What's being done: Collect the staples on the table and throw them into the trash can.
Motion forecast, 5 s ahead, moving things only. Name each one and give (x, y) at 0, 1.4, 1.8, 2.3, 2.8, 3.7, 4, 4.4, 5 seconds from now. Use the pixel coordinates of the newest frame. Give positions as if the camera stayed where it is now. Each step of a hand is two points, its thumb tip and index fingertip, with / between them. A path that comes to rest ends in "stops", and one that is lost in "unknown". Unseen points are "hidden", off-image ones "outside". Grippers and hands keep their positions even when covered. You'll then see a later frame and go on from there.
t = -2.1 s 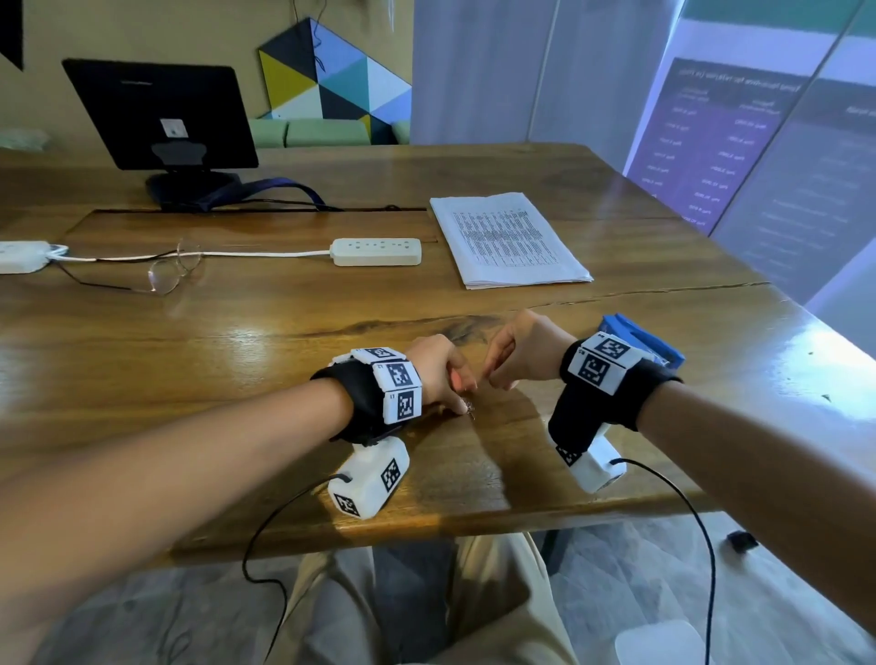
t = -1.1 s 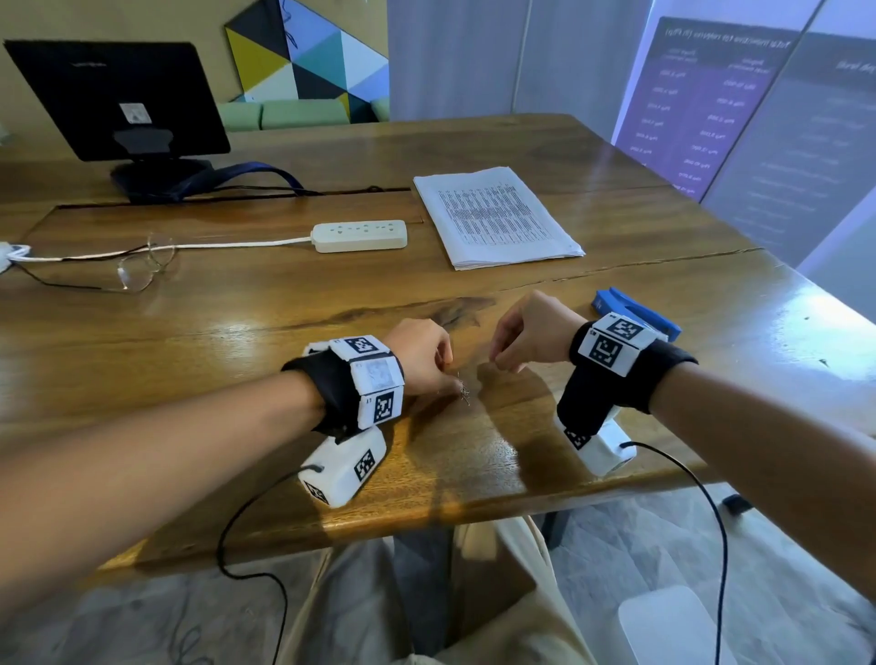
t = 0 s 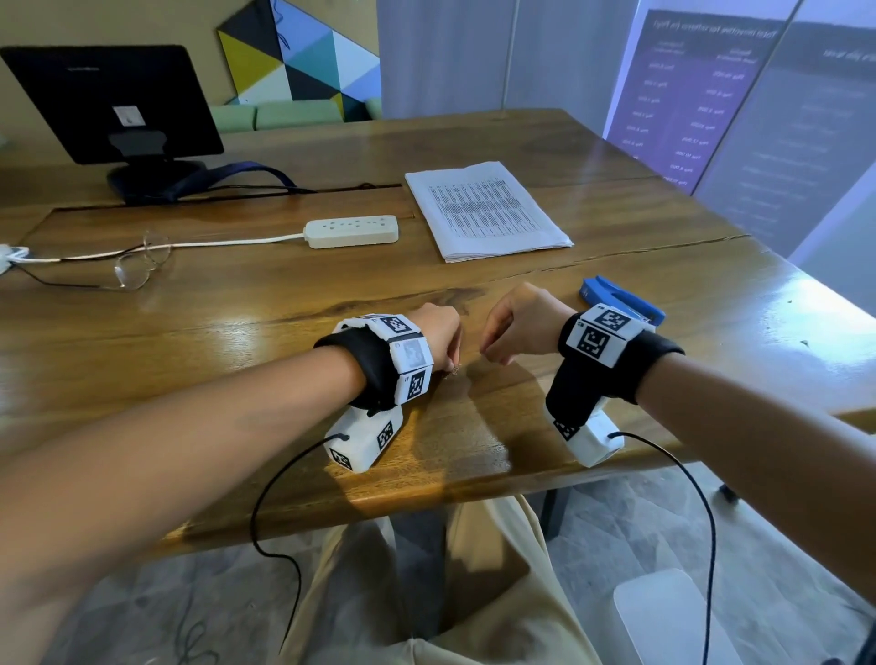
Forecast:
left hand: (453, 363)/(452, 366) (775, 563)/(767, 571) (737, 616)/(734, 618) (711, 615)/(721, 622) (735, 607)/(720, 579) (554, 409)/(548, 380) (427, 433)/(410, 382) (436, 392)/(419, 371) (422, 360)/(437, 385)
right hand: (484, 356)/(486, 353) (771, 626)/(775, 619) outside/(737, 659) outside outside/(738, 662) (636, 383)/(620, 382) (535, 397)/(518, 401) (456, 355)/(432, 368) (443, 352)/(441, 364)

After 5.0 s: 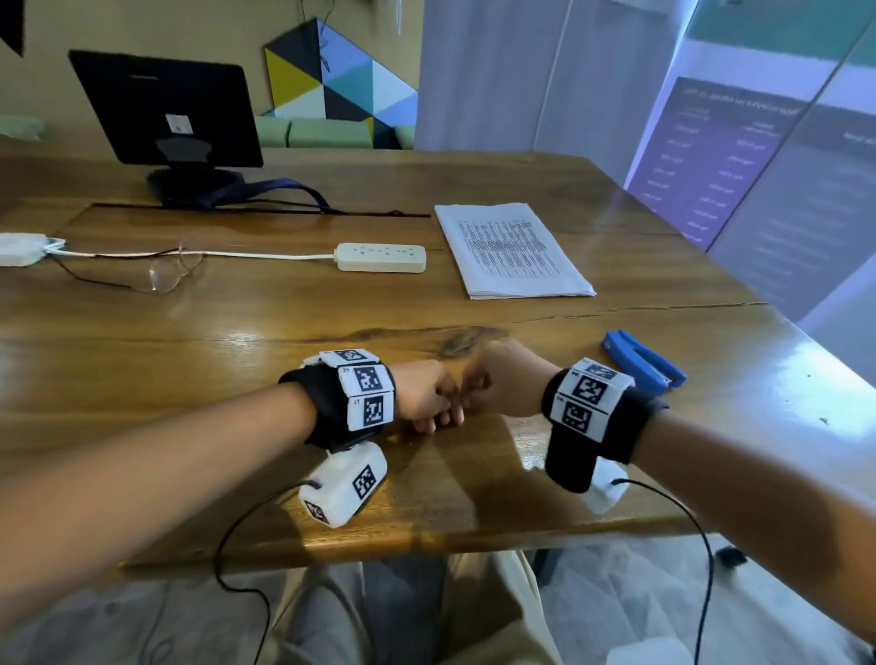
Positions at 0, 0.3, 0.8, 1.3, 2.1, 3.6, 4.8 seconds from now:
small metal staple: (469, 407) (469, 407) (469, 407) (469, 407) (469, 407) (434, 412) hidden
left hand: (444, 398)/(456, 424) (460, 382)/(480, 399) (462, 382)/(485, 394) (463, 381)/(485, 359) (455, 394)/(470, 364) (440, 411)/(454, 366) (474, 424)/(484, 385)
right hand: (467, 393)/(463, 405) (551, 378)/(548, 390) (484, 399)/(479, 405) (494, 390)/(482, 398) (485, 401)/(470, 394) (478, 416)/(462, 421) (507, 403)/(501, 405)

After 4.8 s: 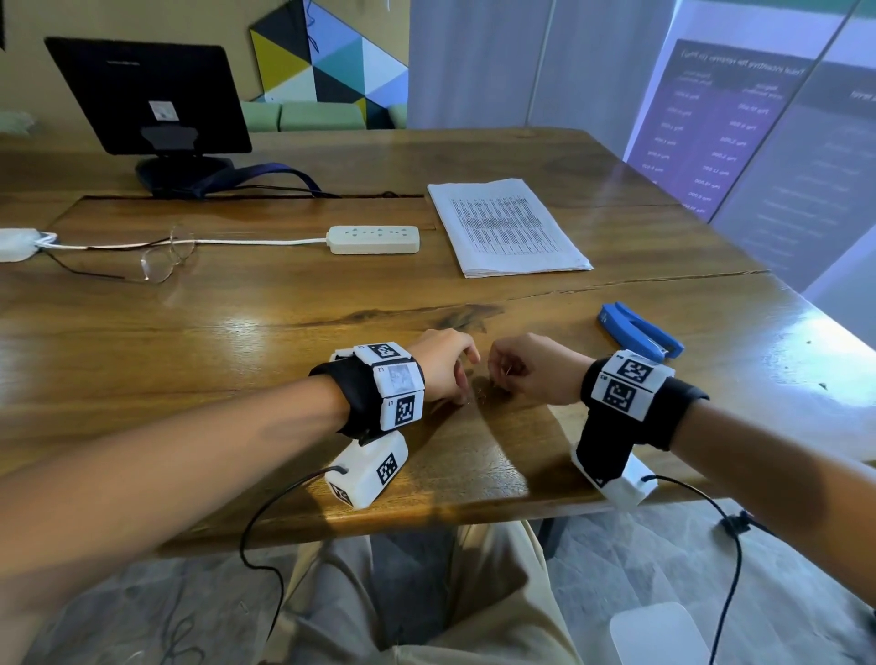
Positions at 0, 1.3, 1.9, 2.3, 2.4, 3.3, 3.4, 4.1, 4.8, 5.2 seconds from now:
left hand: (470, 400)/(479, 362) (484, 384)/(489, 374) (483, 390)/(494, 361) (587, 390)/(584, 357) (647, 437)/(646, 399) (761, 664)/(765, 656) outside/(762, 657) outside/(726, 653) (760, 577)/(738, 578) (691, 456)/(699, 446)
right hand: (502, 379)/(495, 380) (520, 381)/(517, 378) (535, 384)/(535, 381) (621, 418)/(643, 409) (666, 452)/(694, 444) outside outside outside (765, 632)/(742, 610) (720, 474)/(715, 478)

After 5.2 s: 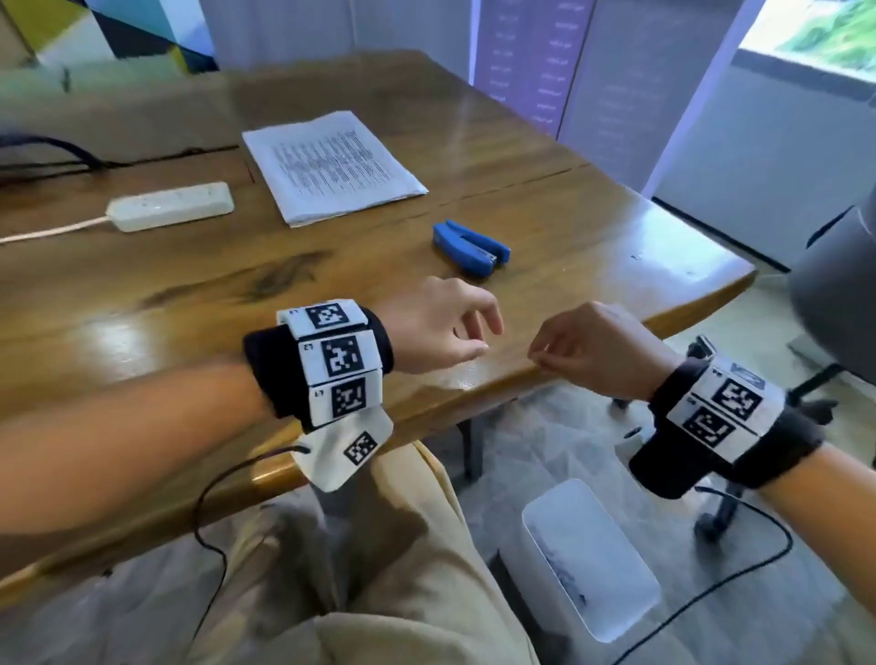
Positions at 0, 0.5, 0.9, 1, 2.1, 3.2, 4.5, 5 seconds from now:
left hand: (500, 348)/(509, 337) (246, 351)/(271, 329) (282, 350)/(288, 337) (284, 352)/(290, 336) (276, 357)/(281, 341) (302, 374)/(299, 367) (292, 340)/(299, 343) (310, 371)/(315, 356)
right hand: (536, 357)/(535, 363) (356, 357)/(337, 348) (315, 338)/(300, 337) (310, 342)/(300, 332) (302, 347)/(300, 343) (307, 349)/(316, 334) (335, 359)/(329, 356) (330, 360)/(316, 350)

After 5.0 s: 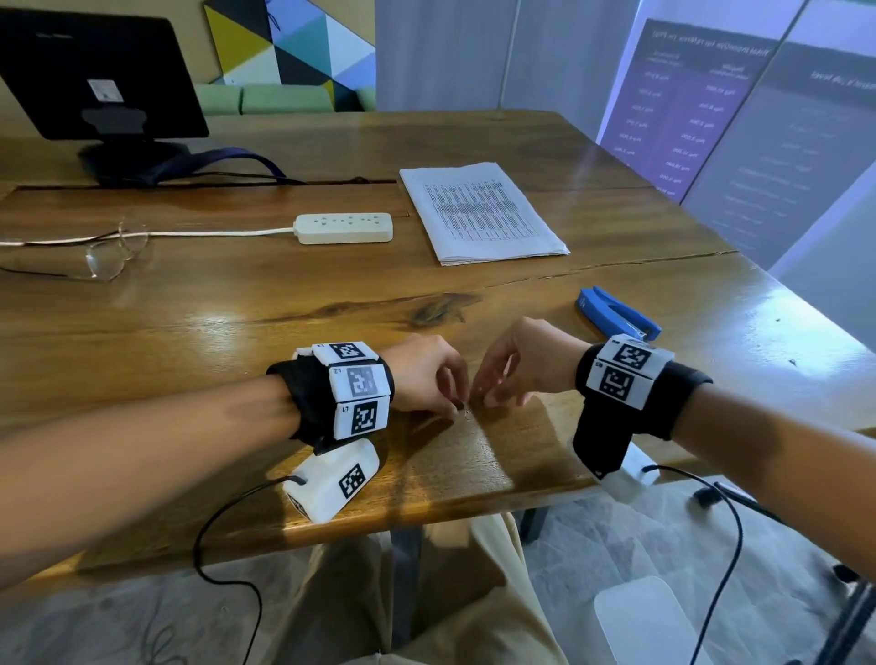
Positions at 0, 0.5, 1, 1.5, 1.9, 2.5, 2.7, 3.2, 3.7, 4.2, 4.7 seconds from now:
left hand: (463, 412)/(465, 397) (472, 414)/(474, 404) (464, 410)/(470, 413) (466, 402)/(465, 410) (477, 422)/(474, 408) (482, 407)/(478, 408) (494, 397)/(488, 395) (483, 394)/(475, 396) (470, 400)/(466, 403) (459, 364)/(452, 369) (550, 373)/(544, 379)
right hand: (482, 405)/(471, 392) (482, 408)/(476, 399) (491, 399)/(479, 403) (492, 399)/(486, 399) (486, 415)/(485, 407) (494, 403)/(476, 394) (495, 404)/(483, 397) (498, 417)/(492, 406) (496, 395)/(484, 404) (496, 382)/(496, 388) (575, 384)/(581, 394)

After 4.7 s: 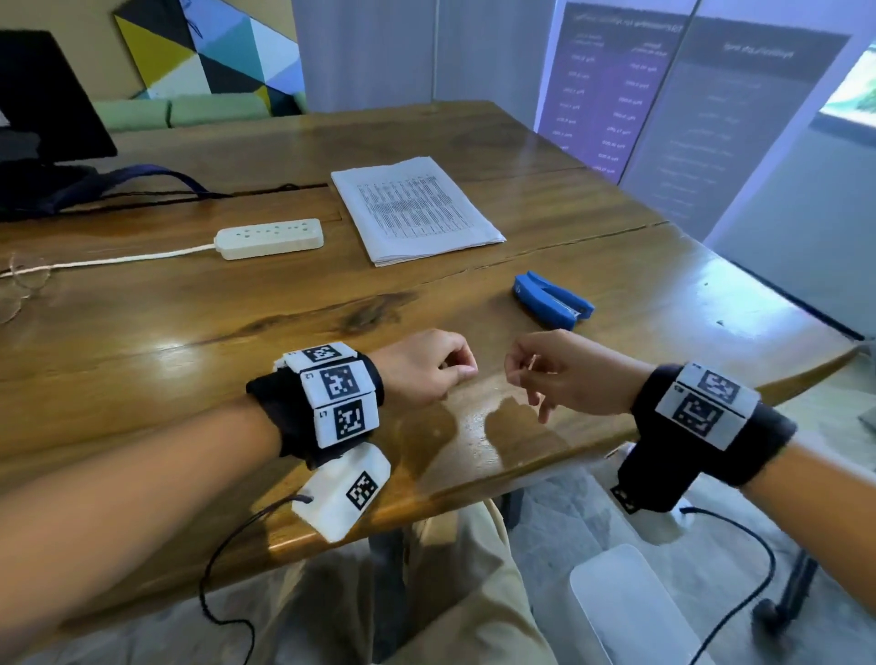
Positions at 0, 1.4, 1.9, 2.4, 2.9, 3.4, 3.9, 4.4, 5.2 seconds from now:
left hand: (478, 365)/(475, 372) (673, 582)/(684, 591) (682, 563)/(699, 545) (674, 431)/(678, 412) (330, 419)/(294, 349) (257, 444)/(233, 361) (311, 513)/(315, 415) (115, 482)/(115, 391) (192, 442)/(217, 412)
right hand: (505, 373)/(512, 382) (735, 653)/(711, 631) (719, 618)/(695, 579) (702, 421)/(696, 425) (494, 383)/(512, 339) (417, 374)/(450, 313) (332, 487)/(331, 401) (402, 415)/(421, 339) (294, 429)/(284, 423)

